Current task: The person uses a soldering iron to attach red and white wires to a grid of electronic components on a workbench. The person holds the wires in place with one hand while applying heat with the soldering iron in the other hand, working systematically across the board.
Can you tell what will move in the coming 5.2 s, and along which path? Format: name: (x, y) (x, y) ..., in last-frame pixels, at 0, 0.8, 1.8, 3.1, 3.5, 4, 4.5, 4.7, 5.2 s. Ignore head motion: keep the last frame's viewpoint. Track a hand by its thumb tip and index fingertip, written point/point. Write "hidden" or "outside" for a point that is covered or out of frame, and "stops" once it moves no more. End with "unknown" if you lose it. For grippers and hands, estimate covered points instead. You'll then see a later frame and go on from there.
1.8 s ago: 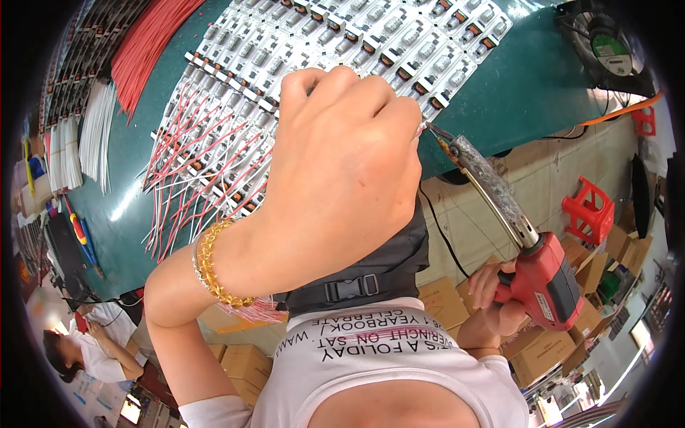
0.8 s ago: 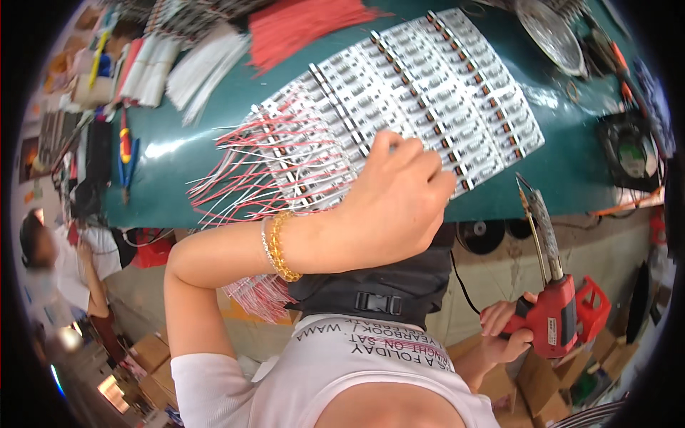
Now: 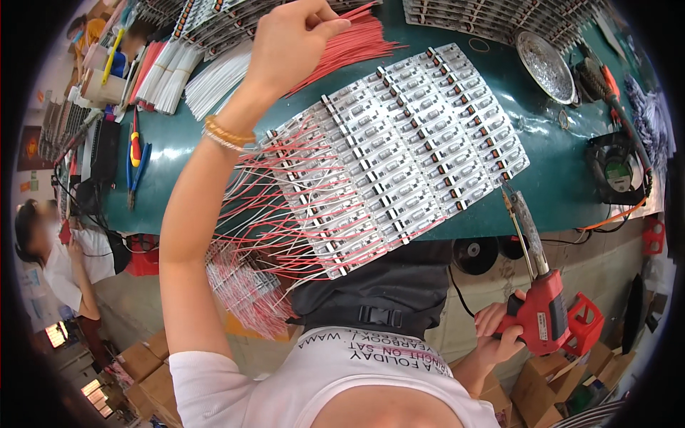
red soldering gun: (542, 292) (525, 319) (537, 321) (524, 306) (528, 309) (535, 303) (520, 293) (526, 298) (542, 299)
small bunch of red wires: (337, 18) (419, 210) (429, 189) (429, 196) (429, 195) (412, 186) (418, 190) stops
left hand: (344, 26)/(333, 27) (423, 212)/(413, 215) (420, 201)/(412, 205) (420, 198)/(410, 207) (421, 199)/(411, 208) (415, 187)/(406, 188) (422, 190)/(409, 195) stops
right hand: (521, 333)/(520, 286) (507, 367)/(502, 314) (507, 368)/(512, 305) (497, 350)/(497, 296) (502, 354)/(501, 300) (508, 351)/(509, 290) (495, 340)/(491, 294) (499, 344)/(496, 295) (515, 347)/(514, 286)

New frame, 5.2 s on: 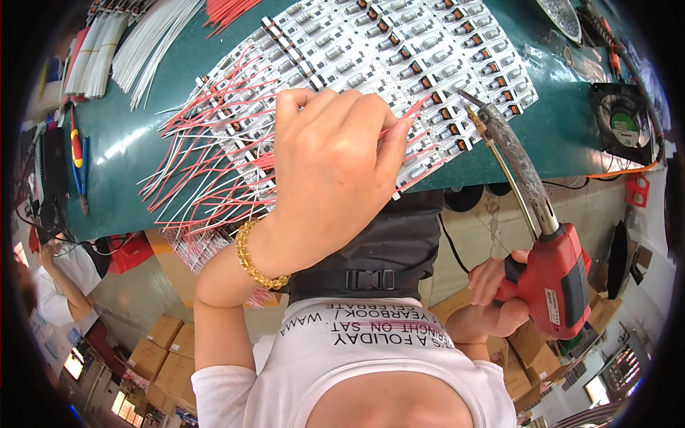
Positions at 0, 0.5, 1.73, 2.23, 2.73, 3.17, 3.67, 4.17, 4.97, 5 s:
red soldering gun: (552, 260) (547, 253) (570, 261) (540, 230) (528, 223) (529, 225) (551, 242) (549, 216) (545, 221) (549, 229)
small bunch of red wires: (396, 122) (372, 108) (389, 93) (366, 98) (369, 98) (371, 97) (374, 98) (349, 84) (360, 85) (360, 85)
left hand: (398, 126)/(384, 135) (384, 113)/(367, 112) (381, 100)/(366, 104) (375, 99)/(356, 107) unknown
right hand: (525, 318)/(517, 241) (522, 312)/(510, 234) (532, 324)/(535, 235) (519, 296)/(504, 219) (504, 288)/(496, 231) (507, 287)/(500, 222) (521, 305)/(514, 218) (528, 283)/(510, 208) (521, 279)/(510, 223) (525, 277)/(514, 226)

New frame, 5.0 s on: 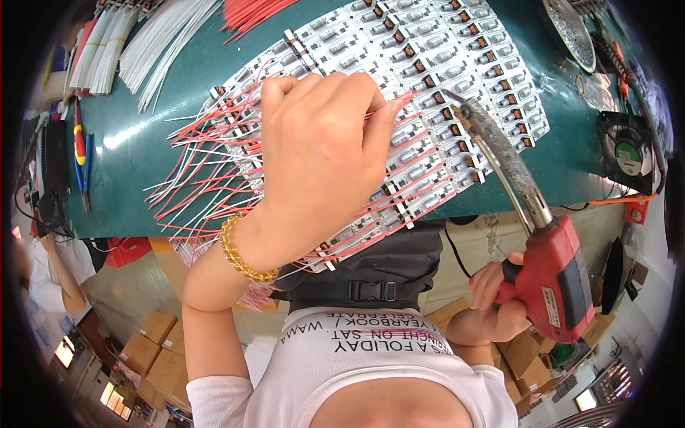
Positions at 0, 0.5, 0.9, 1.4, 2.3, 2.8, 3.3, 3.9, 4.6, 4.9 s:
red soldering gun: (550, 255) (559, 231) (551, 230) (536, 225) (544, 234) (561, 227) (532, 202) (558, 217) (546, 181) (539, 188)
small bunch of red wires: (381, 108) (353, 96) (359, 83) (373, 88) (368, 89) (359, 72) (373, 64) (375, 58) (365, 46) (372, 47)
left hand: (386, 108)/(369, 117) (374, 95)/(362, 91) (374, 84)/(354, 88) (379, 88)/(365, 96) (379, 89)/(363, 93) (369, 79)/(356, 78) (374, 75)/(358, 80) (364, 64)/(353, 66) (366, 58)/(348, 67) (366, 66)/(344, 72)
right hand: (525, 301)/(516, 249) (533, 299)/(522, 217) (529, 299)/(509, 220) (514, 291)/(497, 236) (515, 302)/(507, 221) (532, 296)/(513, 222) (521, 270)/(499, 216) (531, 290)/(536, 209) (534, 263)/(514, 192) (520, 260)/(507, 209)

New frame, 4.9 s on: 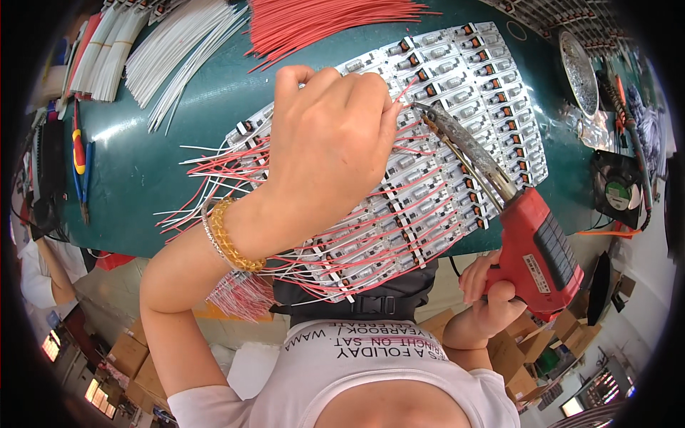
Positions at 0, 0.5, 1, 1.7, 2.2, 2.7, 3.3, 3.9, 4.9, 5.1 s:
red soldering gun: (529, 228) (554, 248) (535, 212) (533, 211) (538, 226) (554, 284) (509, 315) (504, 312) (628, 188) (669, 230)
small bunch of red wires: (399, 96) (400, 95) (347, 99) (351, 100) (351, 102) (331, 83) (438, 209) (448, 209) hidden hidden
left hand: (391, 113)/(372, 119) (389, 102)/(379, 112) (372, 100)/(356, 101) (370, 100)/(353, 103) (372, 101)/(353, 106) (359, 86)/(350, 78) (414, 211)/(422, 213) (429, 207)/(428, 214) (394, 206)/(404, 182) (386, 213)/(391, 194)
right hand: (507, 290)/(499, 241) (515, 313)/(516, 233) (520, 278)/(504, 221) (512, 281)/(505, 218) (508, 293)/(511, 232) (527, 338)/(518, 263) (487, 358)/(484, 296) (474, 351)/(476, 305) (610, 192)/(599, 192) (651, 234)/(636, 240)

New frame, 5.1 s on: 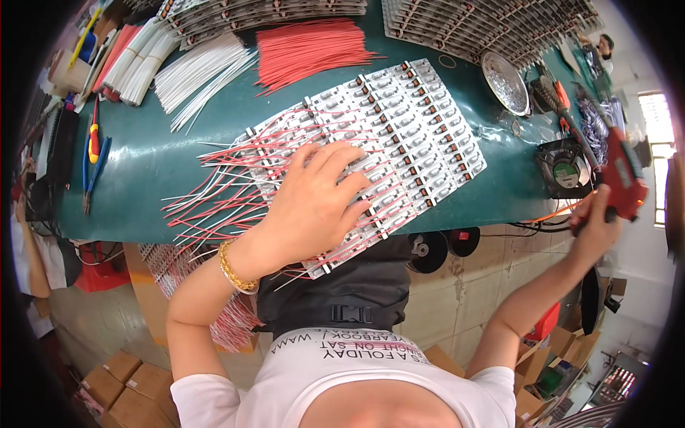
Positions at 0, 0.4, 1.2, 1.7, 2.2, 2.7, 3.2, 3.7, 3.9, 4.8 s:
red soldering gun: (621, 169) (669, 181) (523, 184) (474, 182) (466, 182) (488, 173) (467, 164) (466, 171) (461, 171) (473, 155)
small bunch of red wires: hidden hidden (319, 80) (315, 117) (330, 108) (312, 105) (321, 112) (320, 112) (321, 112) (306, 90)
left hand: (359, 206)/(361, 187) (334, 129)/(340, 105) (330, 78)/(317, 79) (332, 114)/(317, 117) (333, 112)/(319, 116) (335, 102)/(321, 107) (336, 107)/(319, 111) (335, 107)/(319, 111) (335, 106)/(318, 110) (322, 90)/(311, 96)
right hand: (604, 181)/(592, 196) (659, 186)/(658, 199) (515, 234)/(491, 192) (476, 229)/(448, 202) (464, 227)/(445, 209) (481, 223)/(461, 191) (467, 211)/(451, 197) (457, 221)/(451, 197) (451, 222)/(449, 202) (473, 209)/(460, 175)

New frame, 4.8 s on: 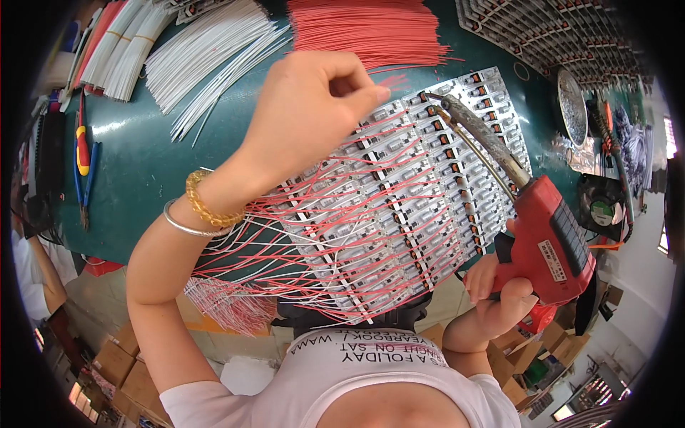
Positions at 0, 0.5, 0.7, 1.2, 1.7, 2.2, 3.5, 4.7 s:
red soldering gun: (541, 214) (569, 235) (571, 254) (551, 266) (547, 277) (549, 276) (550, 281) (551, 226)
small bunch of red wires: (359, 91) (396, 43) (407, 39) hidden hidden hidden hidden hidden
small bunch of white wires: hidden hidden hidden (246, 46) (243, 31) outside (179, 36) (356, 121)
left hand: (382, 95)/(364, 98) (410, 55)/(396, 39) (412, 53)/(410, 24) (235, 65)/(230, 40) (223, 43)/(216, 41) outside (222, 95)/(220, 92) (387, 103)/(372, 98)
right hand: (530, 286)/(518, 220) (547, 297)/(532, 229) (550, 310)/(538, 245) (537, 308)/(524, 262) (531, 305)/(523, 272) (532, 302)/(527, 271) (531, 308)/(527, 274) (539, 297)/(516, 225)

